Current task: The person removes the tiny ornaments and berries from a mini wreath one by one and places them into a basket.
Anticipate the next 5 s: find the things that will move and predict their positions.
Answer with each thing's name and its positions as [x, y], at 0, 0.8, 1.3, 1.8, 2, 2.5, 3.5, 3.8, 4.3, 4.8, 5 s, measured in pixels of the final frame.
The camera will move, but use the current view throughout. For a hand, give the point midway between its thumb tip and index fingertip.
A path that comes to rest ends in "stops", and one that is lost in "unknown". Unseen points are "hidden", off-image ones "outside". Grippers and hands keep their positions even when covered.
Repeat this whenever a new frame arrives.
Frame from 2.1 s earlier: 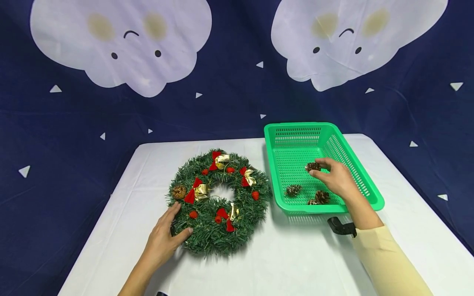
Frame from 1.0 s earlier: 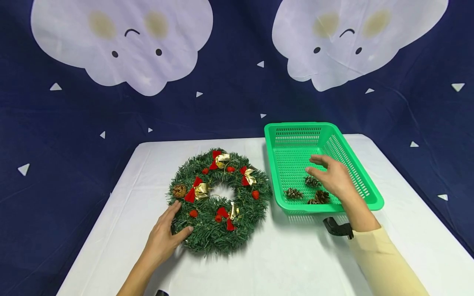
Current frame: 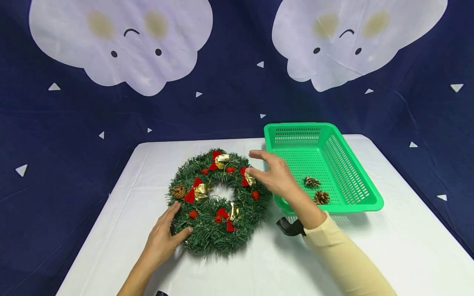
brown pine cone: [179, 192] [179, 192] [179, 192] [179, 192] [179, 192] [179, 189] [180, 190] [180, 187] [184, 174] [198, 171] [209, 169]
right hand: [248, 162] [208, 167] [197, 170] [182, 183] [177, 186] [176, 189] [178, 191] [178, 187] [184, 175] [198, 171] [208, 169]

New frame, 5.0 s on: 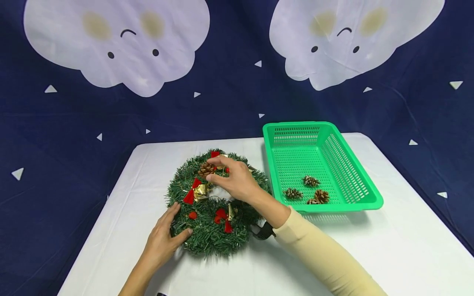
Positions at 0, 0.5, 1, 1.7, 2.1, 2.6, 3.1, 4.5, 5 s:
brown pine cone: [207, 169] [241, 165] [267, 165] [293, 171] [299, 171] [302, 173] [304, 175] hidden [305, 186]
right hand: [207, 170] [239, 166] [267, 165] [294, 170] [300, 170] [303, 171] [305, 174] [277, 173] [252, 183]

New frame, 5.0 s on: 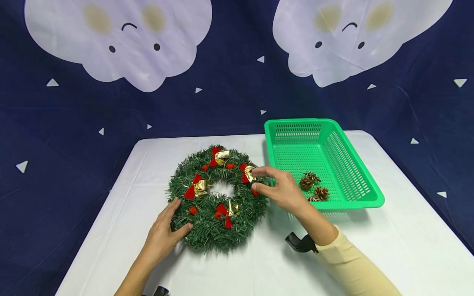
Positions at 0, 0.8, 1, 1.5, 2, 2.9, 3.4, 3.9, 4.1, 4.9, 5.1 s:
small red berry: [218, 215] [218, 215] [218, 215] [218, 215] [218, 214] [219, 215] [218, 215] [217, 213] [217, 211] [236, 191] [253, 180]
right hand: [252, 180] [227, 199] [222, 203] [216, 211] [215, 214] [215, 216] [215, 217] [214, 213] [214, 212] [234, 191] [251, 181]

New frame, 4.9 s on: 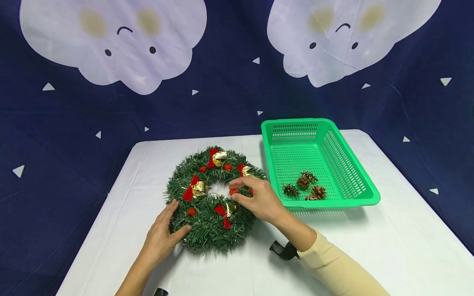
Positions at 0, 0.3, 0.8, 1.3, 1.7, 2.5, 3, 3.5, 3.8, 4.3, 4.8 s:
small red berry: [233, 192] [251, 180] [271, 171] [288, 168] [297, 171] [304, 175] [304, 176] [305, 177] [309, 195] stops
right hand: [232, 192] [248, 181] [270, 170] [288, 168] [296, 171] [301, 175] [302, 178] [303, 179] [302, 177] [295, 172] [286, 168]

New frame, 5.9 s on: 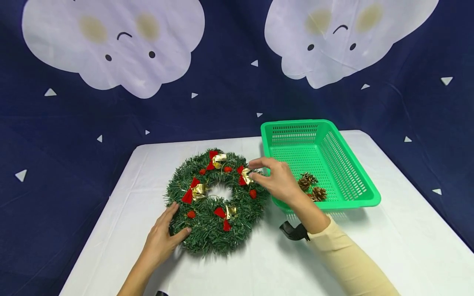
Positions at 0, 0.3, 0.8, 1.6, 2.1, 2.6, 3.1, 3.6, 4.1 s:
small red berry: [191, 215] [191, 215] [191, 215] [191, 215] [191, 214] [191, 214] [191, 213] [190, 212] [196, 196]
right hand: [249, 171] [233, 176] [214, 185] [188, 207] [187, 215] [188, 215] [188, 214] [187, 213] [194, 196]

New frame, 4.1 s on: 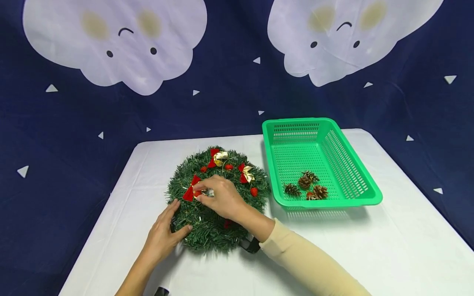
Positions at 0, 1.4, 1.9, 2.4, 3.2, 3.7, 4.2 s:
small red berry: [197, 193] [281, 164] [293, 166] [301, 170] [313, 174] hidden hidden
right hand: [196, 194] [280, 163] [293, 166] [302, 170] [314, 172] [315, 172] [308, 167]

